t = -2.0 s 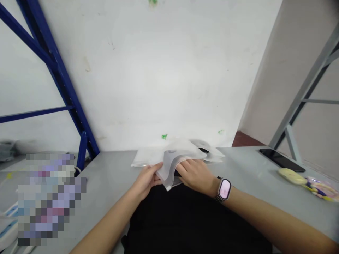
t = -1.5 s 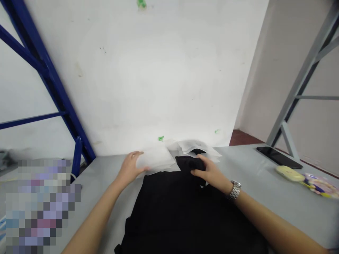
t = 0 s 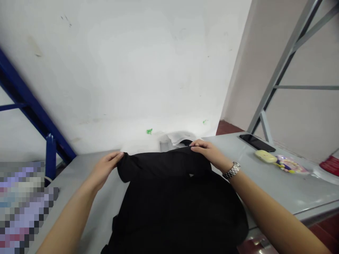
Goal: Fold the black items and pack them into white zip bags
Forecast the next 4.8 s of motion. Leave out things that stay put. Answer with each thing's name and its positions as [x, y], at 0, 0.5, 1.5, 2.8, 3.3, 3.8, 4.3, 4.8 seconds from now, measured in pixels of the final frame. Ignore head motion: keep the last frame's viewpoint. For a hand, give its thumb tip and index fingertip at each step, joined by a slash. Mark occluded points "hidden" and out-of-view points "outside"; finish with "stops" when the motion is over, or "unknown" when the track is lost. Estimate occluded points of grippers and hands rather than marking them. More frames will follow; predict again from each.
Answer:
frosted white zip bag: [181, 138] [181, 138] [181, 138] [181, 138] [181, 138] [185, 136] [175, 132] [139, 151]
black garment: [163, 166] [159, 174] [168, 179] [182, 203] [180, 208] stops
black garment: [185, 142] [185, 142] [185, 142] [185, 142] [185, 142] [184, 139] [175, 139] [165, 152]
left hand: [124, 152]/[126, 155] [137, 181]/[142, 166] [139, 174]/[139, 172] [135, 186]/[126, 160] [123, 217]/[123, 188] [155, 238]/[163, 186] [144, 159]/[157, 161] [130, 148]/[134, 155]
right hand: [192, 147]/[197, 152] [184, 183]/[175, 167] [189, 151]/[189, 152] [212, 165]/[206, 151] [210, 165]/[207, 150] [189, 144]/[182, 139] [177, 142]/[176, 137] [171, 157]/[171, 152]

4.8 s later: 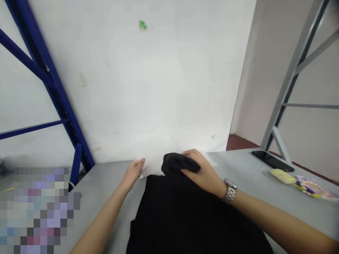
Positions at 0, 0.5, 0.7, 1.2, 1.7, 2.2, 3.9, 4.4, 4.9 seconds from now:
black garment: [179, 164] [176, 176] [171, 178] [170, 194] [182, 201] [185, 207] [173, 221] [190, 227] [193, 208]
left hand: [146, 159]/[148, 165] [172, 184]/[164, 164] [162, 175]/[163, 171] [165, 181]/[167, 173] [143, 191]/[147, 180] [160, 179]/[158, 181] [136, 175]/[147, 184] [122, 151]/[135, 151] [153, 184]/[154, 176]
right hand: [183, 169]/[183, 164] [185, 170]/[182, 164] [192, 171]/[190, 165] [183, 183]/[184, 186] [231, 192]/[225, 186] [226, 202]/[223, 201] [209, 222]/[190, 186] [248, 197]/[247, 192] [226, 175]/[223, 174]

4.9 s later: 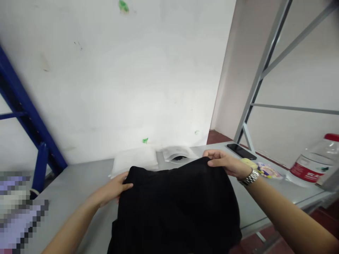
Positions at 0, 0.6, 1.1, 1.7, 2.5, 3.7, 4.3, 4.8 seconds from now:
frosted white zip bag: [178, 153] [174, 151] [156, 150] [136, 163] stops
black garment: [175, 201] [168, 207] stops
black garment: [179, 158] [176, 155] [170, 149] [178, 160] [162, 159] [170, 203] [176, 187] [174, 193]
left hand: [136, 182]/[138, 174] outside/[159, 253] [135, 165]/[153, 177] [121, 159]/[113, 153] [122, 168]/[124, 168] [138, 187]/[136, 182] [134, 171]/[133, 171] [135, 168]/[145, 176]
right hand: [205, 167]/[203, 166] [181, 156]/[176, 151] [174, 152]/[174, 155] [187, 157]/[188, 160] [203, 141]/[197, 146] [205, 163]/[197, 166] [220, 161]/[217, 165] unknown

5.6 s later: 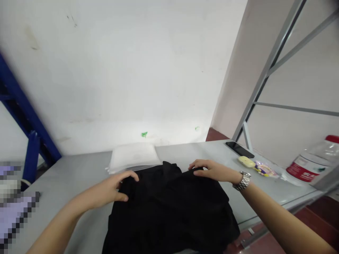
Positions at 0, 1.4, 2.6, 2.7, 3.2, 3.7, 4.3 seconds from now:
black garment: [171, 198] [175, 210] [175, 209] [176, 209] [132, 215] [153, 166] [158, 164]
left hand: [129, 196]/[136, 183] [117, 225]/[120, 226] [116, 241]/[134, 215] [114, 242]/[136, 218] [106, 239]/[119, 219] [140, 170]/[143, 165] [145, 168]/[148, 164]
right hand: [195, 172]/[192, 174] [224, 195]/[223, 202] [221, 194]/[210, 190] [220, 180]/[209, 179] [145, 246]/[127, 215] [172, 152]/[163, 141] [165, 165]/[165, 163]

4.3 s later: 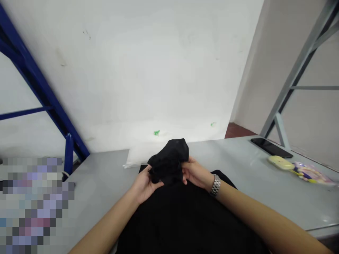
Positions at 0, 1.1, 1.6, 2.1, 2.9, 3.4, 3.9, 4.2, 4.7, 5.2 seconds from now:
frosted white zip bag: [141, 154] [144, 154] [156, 152] [159, 161] [165, 171] [167, 170] [175, 166] [173, 173] [188, 145] [193, 147]
black garment: [169, 162] [175, 160] [173, 173] [174, 172] [176, 170] [176, 170] [179, 169] [177, 175] [192, 145] [194, 149]
left hand: [156, 166]/[159, 163] [150, 163]/[153, 164] [159, 163]/[161, 166] [170, 173]/[171, 178] [182, 187]/[185, 192] [176, 179]/[181, 178] [182, 191]/[185, 199] [183, 196]/[187, 203] outside/[156, 227] outside/[138, 248]
right hand: [176, 164]/[176, 162] [178, 158]/[177, 160] [169, 174]/[170, 172] unknown

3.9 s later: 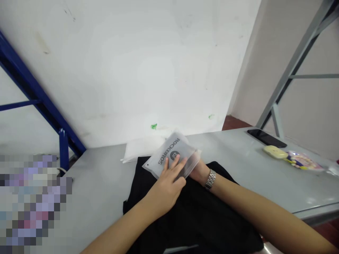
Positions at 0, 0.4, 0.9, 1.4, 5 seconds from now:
frosted white zip bag: [173, 158] [171, 166] [185, 138] [191, 138] [191, 138]
black garment: [177, 161] [175, 167] [189, 137] [192, 142] [192, 142]
left hand: [180, 182]/[183, 189] [181, 186]/[185, 193] outside/[155, 216] [128, 246]/[138, 236] unknown

